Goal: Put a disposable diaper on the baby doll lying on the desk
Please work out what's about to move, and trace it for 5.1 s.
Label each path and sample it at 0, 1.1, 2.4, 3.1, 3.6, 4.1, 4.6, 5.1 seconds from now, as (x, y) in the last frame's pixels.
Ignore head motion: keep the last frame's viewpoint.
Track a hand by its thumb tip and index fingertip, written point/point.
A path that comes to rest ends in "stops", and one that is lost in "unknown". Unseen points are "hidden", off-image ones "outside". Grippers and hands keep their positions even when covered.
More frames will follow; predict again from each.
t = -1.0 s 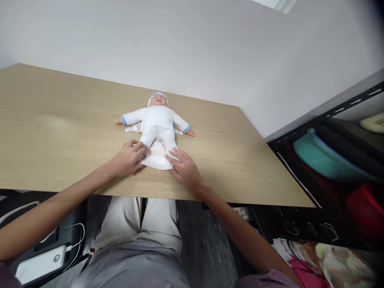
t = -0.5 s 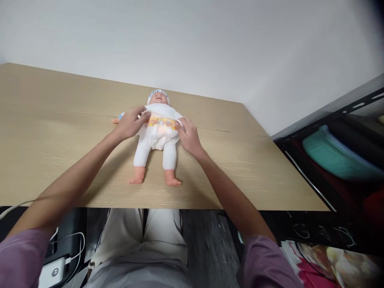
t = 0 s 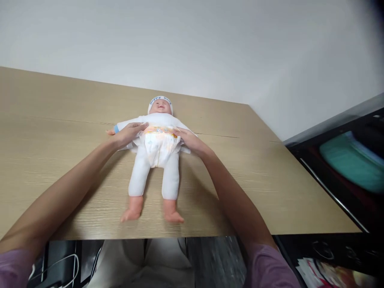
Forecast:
white disposable diaper: (160, 144) (163, 147) (157, 146) (151, 149) (154, 149) (154, 151) (157, 147) (157, 147)
left hand: (152, 124)/(147, 134) (180, 152)/(177, 135) (133, 141)/(139, 133) (127, 142)/(120, 141) (148, 127)/(146, 122) (145, 129)/(141, 133) (156, 169)/(152, 173) (156, 166)/(144, 167)
right hand: (171, 127)/(170, 132) (189, 142)/(192, 151) (175, 147)/(167, 133) (139, 138)/(138, 129) (144, 134)/(142, 119) (152, 131)/(145, 118) (160, 171)/(159, 169) (160, 166)/(164, 170)

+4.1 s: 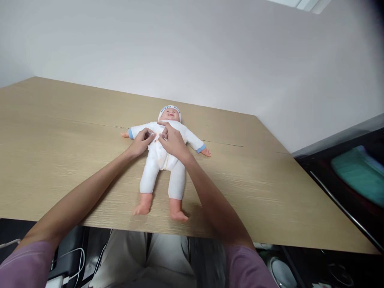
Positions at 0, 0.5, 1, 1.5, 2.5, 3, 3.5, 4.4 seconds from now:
left hand: (156, 134)/(152, 136) (166, 169)/(162, 172) (165, 167)/(154, 167) (163, 165)/(157, 165) (163, 158)/(160, 157) (162, 157)/(162, 158) (160, 159)/(156, 156) (148, 135)/(142, 127)
right hand: (163, 136)/(157, 124) (169, 170)/(168, 169) (168, 168)/(172, 172) (167, 168)/(171, 168) (171, 162)/(172, 165) (173, 161)/(171, 161) (176, 163)/(178, 163) (188, 140)/(191, 134)

